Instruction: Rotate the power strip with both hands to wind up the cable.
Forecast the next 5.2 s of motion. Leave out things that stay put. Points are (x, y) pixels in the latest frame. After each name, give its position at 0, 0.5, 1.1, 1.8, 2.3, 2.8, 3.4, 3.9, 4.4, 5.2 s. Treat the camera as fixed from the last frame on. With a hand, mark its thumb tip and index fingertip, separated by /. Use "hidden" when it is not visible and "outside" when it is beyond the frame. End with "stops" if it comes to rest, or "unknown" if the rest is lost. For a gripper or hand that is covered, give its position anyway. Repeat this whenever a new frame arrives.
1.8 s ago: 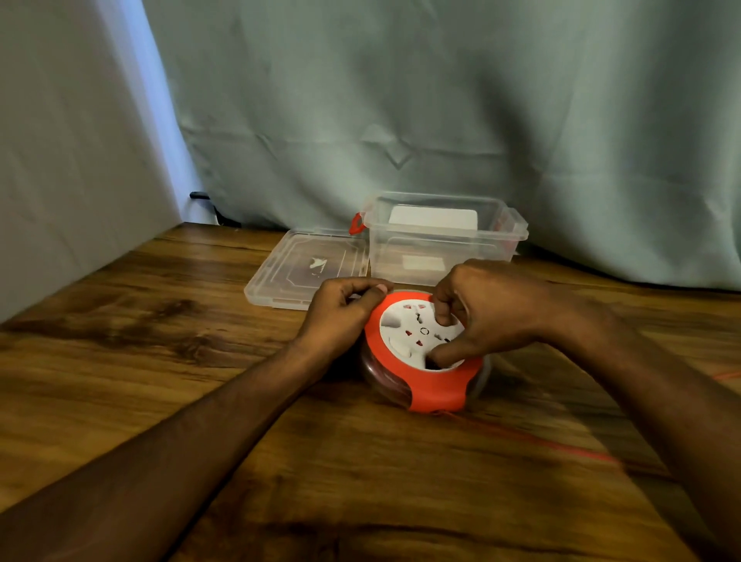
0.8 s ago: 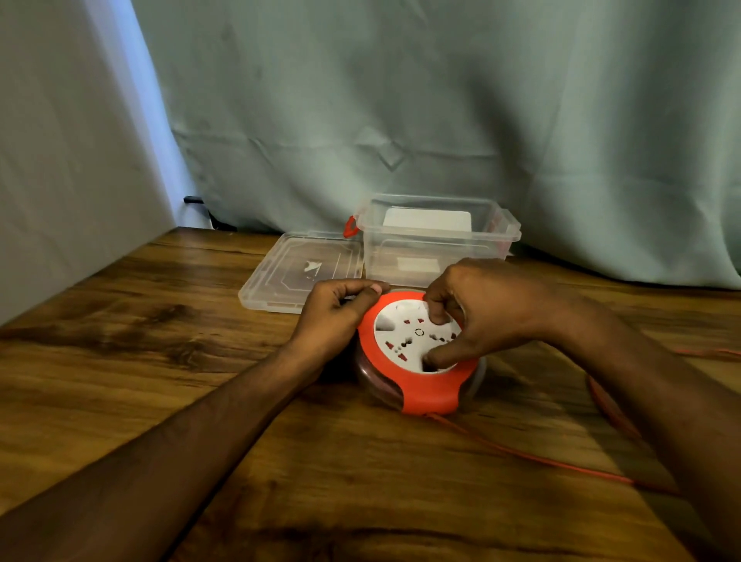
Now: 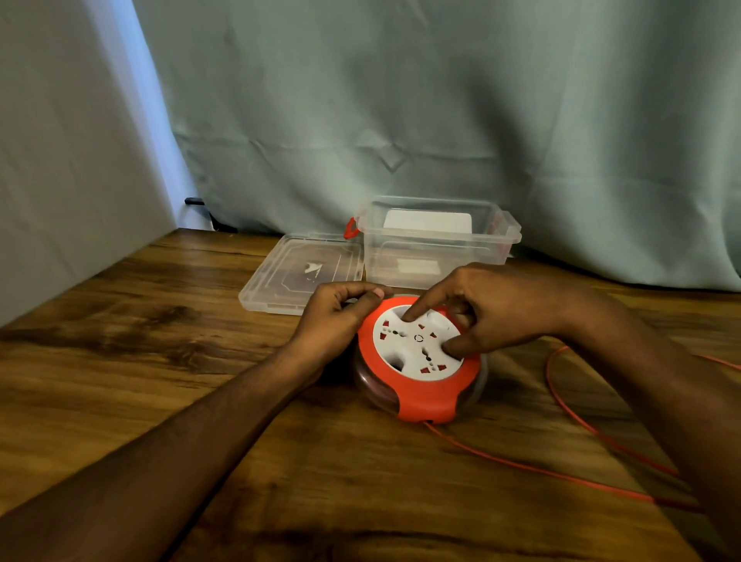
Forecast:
left hand: (375, 290)/(390, 288) (375, 289)/(388, 288) (373, 289)/(386, 289) (374, 290)/(385, 287) (376, 290)/(389, 290) (376, 289)/(389, 288) (377, 290)/(388, 289) (379, 292)/(391, 282) (379, 289)/(375, 258) (379, 290)/(366, 252)
right hand: (439, 344)/(401, 315) (406, 362)/(453, 344) (441, 343)/(403, 316) (396, 360)/(446, 342) (439, 344)/(396, 317) (415, 368)/(444, 336) (439, 342)/(398, 311) (435, 362)/(407, 317) (397, 366)/(451, 346) (440, 355)/(405, 319)

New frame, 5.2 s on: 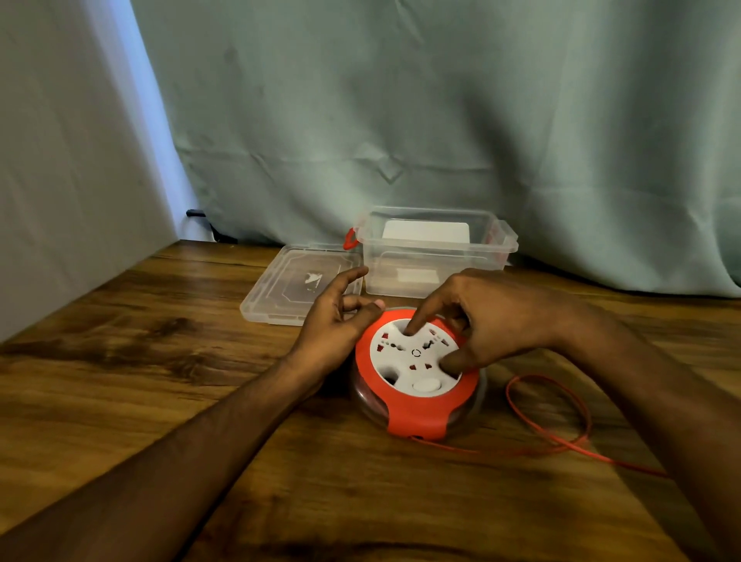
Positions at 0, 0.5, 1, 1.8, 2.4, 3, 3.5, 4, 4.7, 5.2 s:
left hand: (378, 300)/(365, 263) (371, 297)/(364, 266) (378, 301)/(385, 291) (379, 305)/(387, 297) (377, 302)/(385, 295) (376, 303)/(384, 295) (384, 308)/(391, 297) (378, 306)/(386, 297) stops
right hand: (439, 365)/(404, 330) (426, 369)/(414, 321) (421, 375)/(438, 338) (439, 350)/(397, 326) (412, 378)/(449, 348) (427, 350)/(425, 339) (433, 376)/(415, 337) (393, 373)/(447, 358) (441, 438)/(445, 406) (424, 448)/(430, 441)

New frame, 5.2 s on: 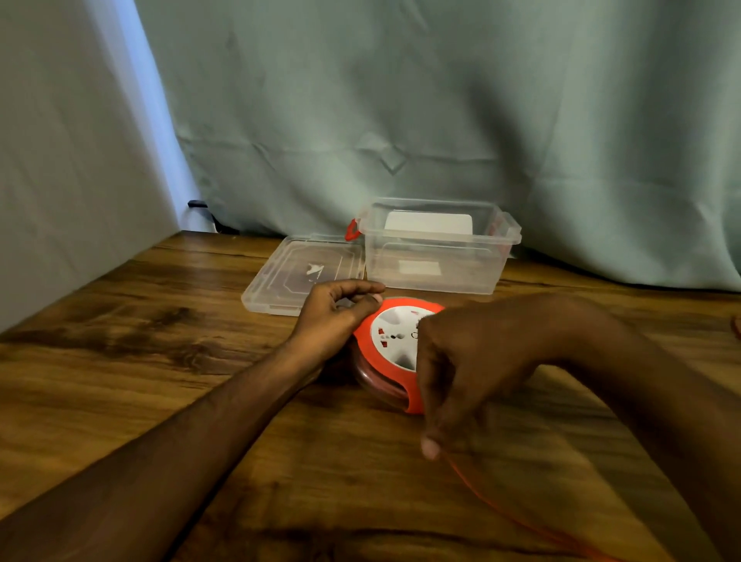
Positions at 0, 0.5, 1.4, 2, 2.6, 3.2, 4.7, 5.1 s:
orange and white power strip reel with cable: (416, 353) (414, 352) (424, 365) (420, 372) (417, 362) (414, 344) (417, 369) (416, 374)
left hand: (375, 294)/(383, 285) (375, 295)/(383, 283) (382, 298)/(396, 290) (387, 299)/(398, 283) (374, 297)/(392, 294) (371, 291)/(385, 285) (385, 306)/(390, 271) (388, 308)/(393, 273)
right hand: (423, 436)/(429, 430) (463, 424)/(449, 428) (444, 351)/(406, 322) (434, 375)/(404, 328) (409, 377)/(444, 336) (402, 322)/(423, 328) (440, 355)/(394, 321) (434, 371)/(403, 332)

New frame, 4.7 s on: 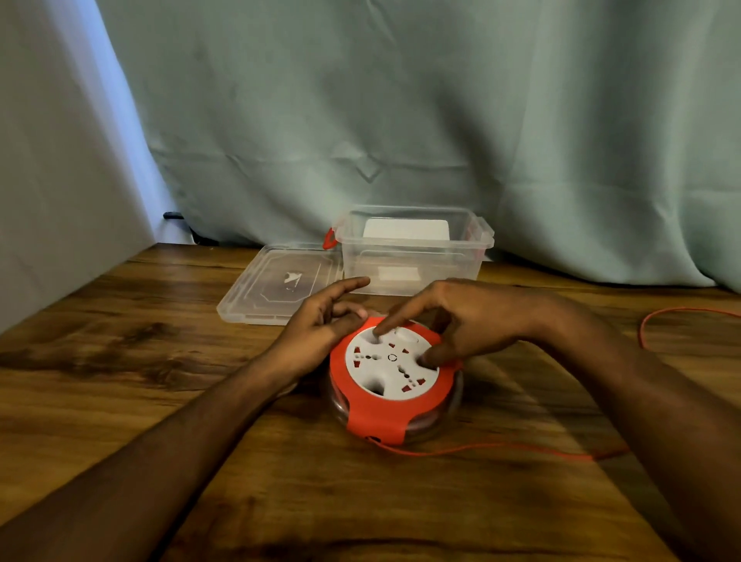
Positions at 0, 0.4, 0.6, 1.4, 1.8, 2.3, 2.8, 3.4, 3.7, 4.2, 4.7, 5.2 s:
left hand: (362, 314)/(367, 279) (365, 315)/(369, 281) (365, 315)/(369, 282) (364, 314)/(366, 279) (364, 315)/(367, 275) (364, 314)/(372, 283) (364, 313)/(372, 281) (369, 317)/(374, 285) (368, 316)/(374, 283) (367, 316)/(379, 297) stops
right hand: (416, 360)/(370, 328) (411, 377)/(380, 339) (402, 385)/(389, 344) (360, 378)/(405, 344) (392, 368)/(422, 362) (414, 369)/(368, 339) (391, 397)/(417, 355) (411, 371)/(399, 349) (415, 374)/(366, 340) (395, 400)/(416, 354) (381, 393)/(406, 345) (364, 386)/(409, 359)

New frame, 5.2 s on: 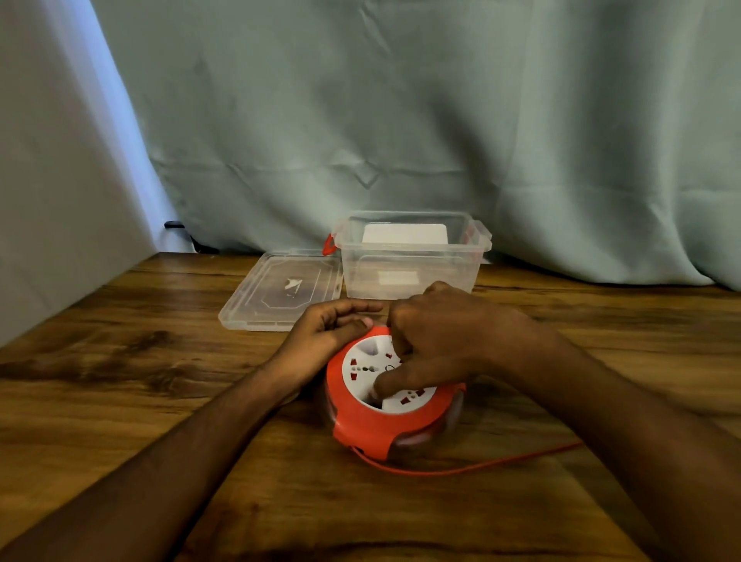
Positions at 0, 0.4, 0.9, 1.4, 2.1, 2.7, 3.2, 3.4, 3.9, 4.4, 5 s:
orange and white power strip reel with cable: (393, 387) (395, 389) (394, 389) (396, 388) (396, 389) (394, 390) (396, 389) (396, 390) (399, 401) (387, 372) (386, 372)
left hand: (367, 321)/(381, 306) (369, 322)/(384, 306) (367, 321)/(377, 300) (368, 321)/(376, 297) (366, 321)/(375, 295) (369, 323)/(376, 295) (364, 323)/(374, 293) (367, 322)/(374, 292) (370, 329)/(378, 294) (352, 314)/(354, 294) (353, 314)/(355, 294)
right hand: (365, 391)/(409, 363) (416, 376)/(363, 349) (409, 387)/(378, 348) (379, 391)/(422, 361) (411, 367)/(357, 352) (387, 404)/(422, 368) (413, 360)/(353, 354) (410, 365)/(355, 355) (416, 383)/(362, 358) (400, 377)/(383, 336) (384, 385)/(406, 354)

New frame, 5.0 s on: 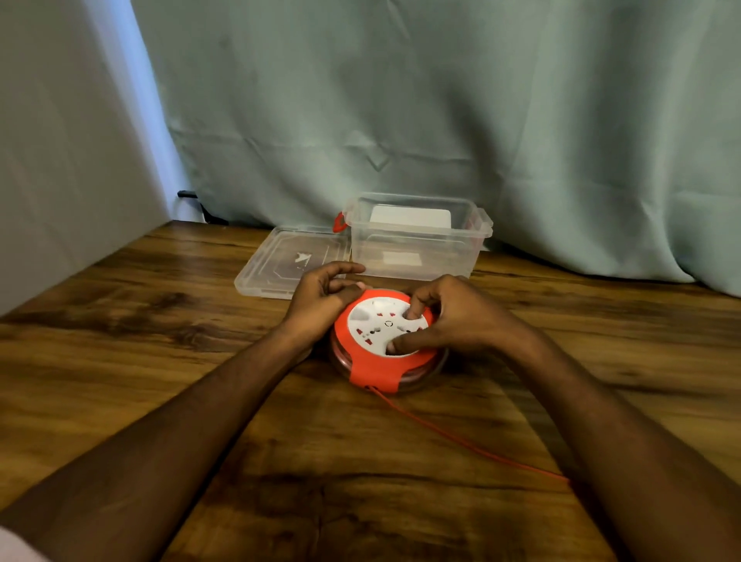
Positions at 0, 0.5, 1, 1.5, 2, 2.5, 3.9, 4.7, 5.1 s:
orange and white power strip reel with cable: (389, 340) (387, 341) (391, 355) (390, 357) (390, 357) (398, 354) (398, 362) (393, 373) (394, 361)
left hand: (361, 287)/(364, 269) (362, 287)/(368, 274) (374, 297)/(382, 274) (376, 299)/(382, 276) (375, 298)/(383, 277) (373, 297)/(381, 288) (377, 302)/(384, 274) (385, 310)/(392, 274) (377, 302)/(377, 264)
right hand: (388, 348)/(408, 325) (396, 317)/(414, 327) (406, 353)/(376, 318) (394, 370)/(406, 337) (372, 365)/(429, 353) (398, 338)/(417, 347) (413, 344)/(391, 323) (408, 379)/(390, 334) (384, 374)/(424, 346)

